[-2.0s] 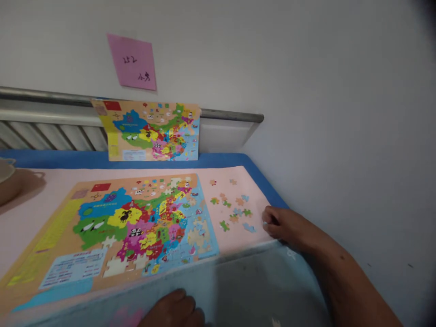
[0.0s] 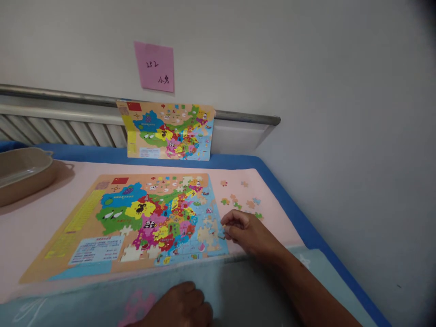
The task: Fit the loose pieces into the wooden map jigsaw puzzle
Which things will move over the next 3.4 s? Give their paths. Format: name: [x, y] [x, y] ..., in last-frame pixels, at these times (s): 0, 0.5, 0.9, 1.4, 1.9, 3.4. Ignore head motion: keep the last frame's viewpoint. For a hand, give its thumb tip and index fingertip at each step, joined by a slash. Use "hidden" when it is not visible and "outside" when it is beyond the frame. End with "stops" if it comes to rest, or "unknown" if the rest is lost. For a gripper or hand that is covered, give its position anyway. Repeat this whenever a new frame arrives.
light blue jigsaw piece: [222, 233] [220, 235] [216, 239] [210, 242] [211, 244] hidden
left hand: [220, 318]/[201, 324] [219, 320]/outside [220, 322]/outside [220, 319]/outside [213, 297]/[207, 268] [211, 295]/[206, 273]
right hand: [224, 230]/[222, 226] [220, 234]/[219, 233] [218, 235]/[215, 238] [213, 236]/[211, 242] [212, 236]/[209, 241] [214, 243]/[213, 248]

